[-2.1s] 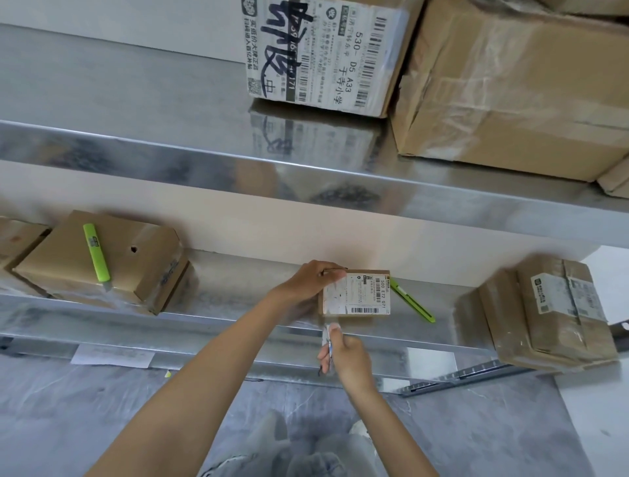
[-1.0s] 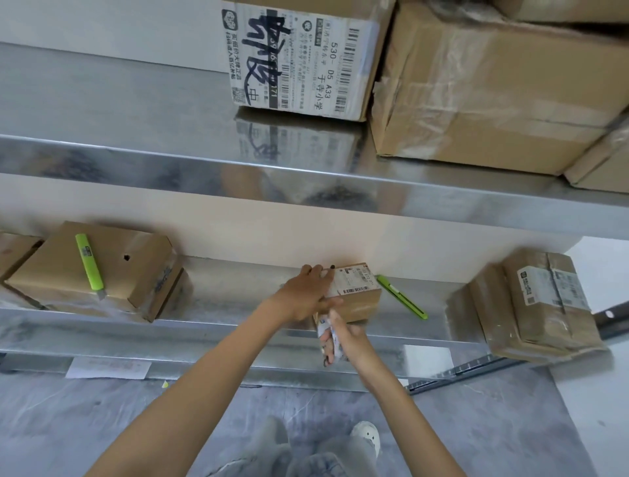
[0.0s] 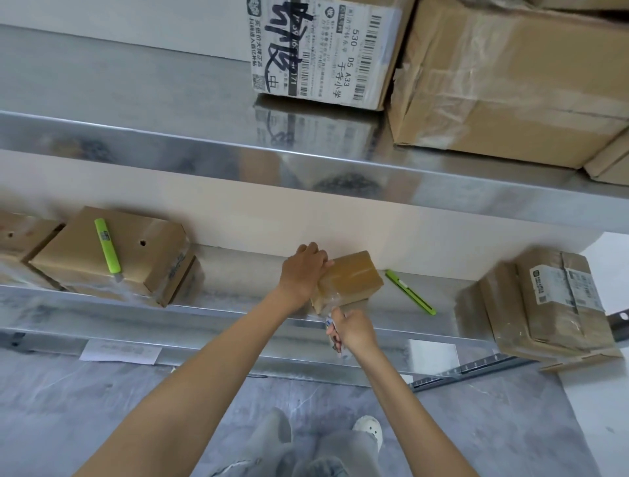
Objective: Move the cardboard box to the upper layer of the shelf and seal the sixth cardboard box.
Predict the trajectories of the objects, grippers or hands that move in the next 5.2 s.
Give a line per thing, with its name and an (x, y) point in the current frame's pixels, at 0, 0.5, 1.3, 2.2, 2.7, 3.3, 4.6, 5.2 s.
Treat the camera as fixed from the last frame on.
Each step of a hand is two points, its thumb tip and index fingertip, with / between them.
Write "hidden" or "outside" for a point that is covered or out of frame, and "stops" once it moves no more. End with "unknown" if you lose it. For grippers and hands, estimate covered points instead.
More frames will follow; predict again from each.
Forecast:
green utility knife: (411, 292) (411, 292) (411, 292) (411, 292) (411, 292) (412, 292) (385, 257) (348, 272)
left hand: (328, 260)/(323, 261) (342, 275)/(330, 254) (315, 301)/(313, 302) (344, 309)/(353, 313) (333, 300)/(331, 302) stops
right hand: (337, 306)/(329, 336) (327, 313)/(318, 336) (329, 314)/(323, 336) (348, 295)/(331, 274) (338, 287)/(341, 266) (400, 287)/(406, 279) (390, 246)/(368, 257) (340, 275)/(333, 283)

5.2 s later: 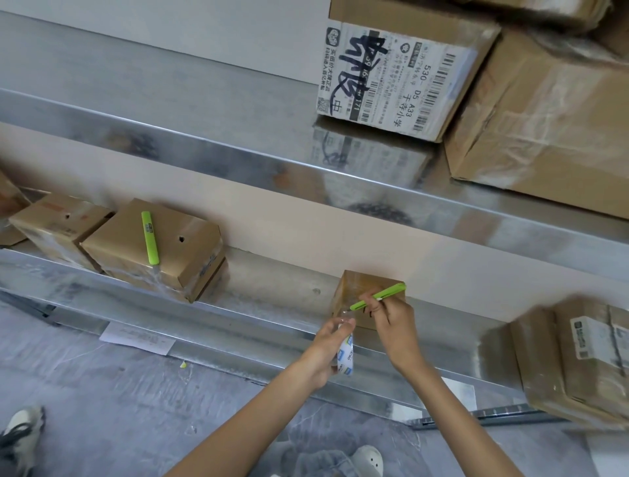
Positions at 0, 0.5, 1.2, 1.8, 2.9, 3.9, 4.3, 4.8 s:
roll of clear tape: (344, 352) (344, 348) (335, 340) (329, 353) (342, 358) (361, 318) (362, 308) (373, 307)
green utility knife: (377, 296) (364, 300) (362, 298) (374, 290) (431, 335) stops
left hand: (355, 319)/(354, 325) (356, 316)/(357, 321) (356, 323)/(349, 324) (345, 334)/(342, 336) (357, 331)/(358, 334) (357, 308)/(361, 309) (354, 309)/(358, 310) (355, 302)/(336, 295)
right hand: (368, 297)/(360, 304) (356, 302)/(357, 306) (349, 313)/(353, 287) (372, 301)/(357, 281) (434, 316)/(424, 303) (363, 321)/(363, 296) (366, 317)/(367, 290) (366, 313)/(370, 286)

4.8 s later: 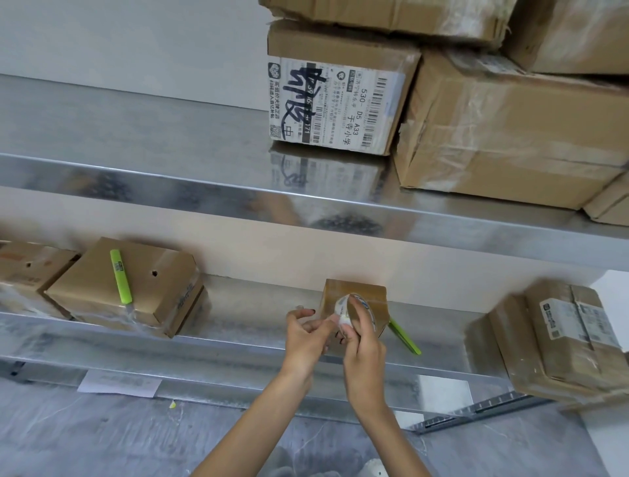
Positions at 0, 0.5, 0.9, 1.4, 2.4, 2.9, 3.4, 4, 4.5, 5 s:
small cardboard box with yellowish tape: (355, 305) (355, 305) (355, 305) (355, 305) (355, 305) (351, 307) (353, 305) (353, 320) (355, 326) (352, 328)
roll of clear tape: (353, 317) (348, 314) (354, 321) (362, 317) (404, 320) (409, 324) stops
left hand: (335, 314)/(317, 310) (346, 321)/(342, 307) (341, 306)/(341, 304) (345, 312)/(340, 295) (311, 304)/(306, 290) (339, 322)/(336, 288) (335, 326)/(328, 292) (348, 361)/(329, 288) (344, 342)/(327, 312) (347, 348)/(335, 303)
right hand: (347, 323)/(348, 296) (354, 317)/(349, 296) (345, 316)/(346, 301) (349, 299)/(365, 328) (409, 314)/(406, 308) (357, 315)/(353, 294) (349, 368)/(340, 324) (344, 372)/(352, 309) (348, 403)/(346, 345) (339, 345)/(335, 292)

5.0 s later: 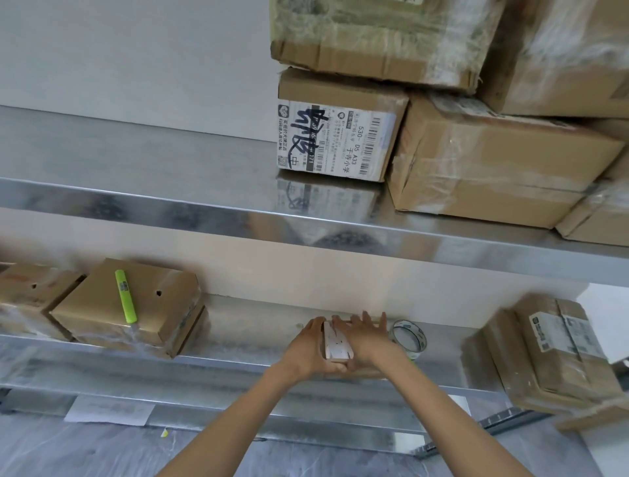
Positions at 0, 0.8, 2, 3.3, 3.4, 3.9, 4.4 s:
small cardboard box with yellowish tape: (352, 344) (349, 347) (339, 350) (411, 333) (449, 339) outside outside
left hand: (348, 364)/(334, 320) (330, 379)/(318, 334) (328, 381)/(308, 327) (373, 333)/(364, 313) (402, 344)/(394, 318) outside outside
right hand: (340, 362)/(334, 309) (336, 399)/(338, 353) (340, 423)/(323, 364) (454, 337)/(448, 346) (490, 348)/(491, 358) outside outside

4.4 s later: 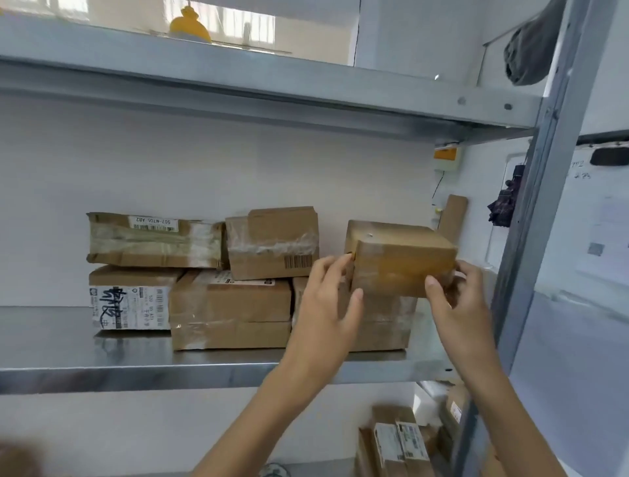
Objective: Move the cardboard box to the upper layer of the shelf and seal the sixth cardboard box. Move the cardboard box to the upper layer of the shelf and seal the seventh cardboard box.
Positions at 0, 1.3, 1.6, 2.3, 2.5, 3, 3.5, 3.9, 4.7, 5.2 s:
small cardboard box with yellowish tape: (400, 259) (360, 253) (360, 253) (360, 253) (360, 253) (360, 253) hidden hidden hidden hidden
small cardboard box with split white label: (401, 445) (401, 445) (401, 445) (400, 447) (396, 433) (310, 435) outside outside stops
left hand: (360, 287)/(354, 251) (334, 429)/(346, 411) outside outside (389, 476)/(393, 458) outside/(309, 476) outside outside outside/(155, 471) outside/(165, 475)
right hand: (430, 273)/(446, 254) (415, 394)/(397, 394) outside (413, 470)/(422, 439) (411, 453)/(419, 423) (324, 451)/(327, 416) (230, 474)/(219, 443) outside/(209, 464) outside/(218, 463) outside/(219, 461)

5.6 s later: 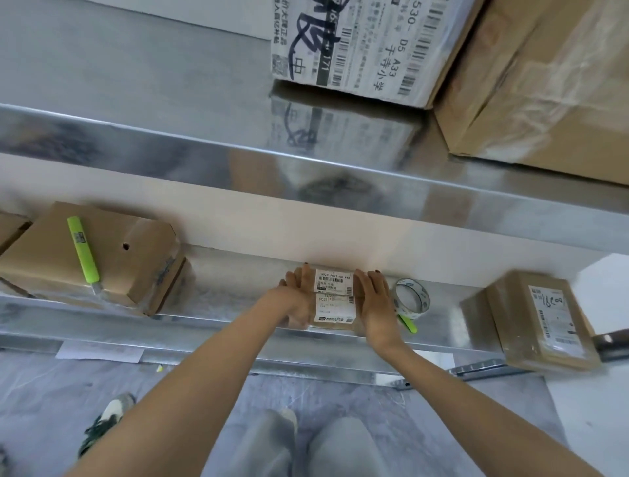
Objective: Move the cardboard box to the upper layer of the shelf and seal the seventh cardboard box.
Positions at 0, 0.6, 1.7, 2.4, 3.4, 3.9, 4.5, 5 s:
roll of clear tape: (410, 298) (410, 298) (410, 298) (410, 298) (413, 284) (403, 281) (399, 311) (387, 354)
small cardboard box with split white label: (334, 298) (333, 298) (337, 297) (333, 295) (343, 306) stops
left hand: (305, 316)/(303, 263) (301, 319)/(301, 265) (301, 268)/(294, 287) (298, 294)/(282, 300) (329, 324)/(332, 281) (402, 269)/(403, 269) (389, 239)/(397, 250) (383, 244)/(385, 255)
right hand: (353, 303)/(359, 273) (353, 300)/(360, 271) (376, 288)/(377, 300) (388, 310)/(380, 297) (410, 295)/(411, 299) (405, 282)/(398, 282) (402, 284)/(391, 313) (390, 326)/(378, 358)

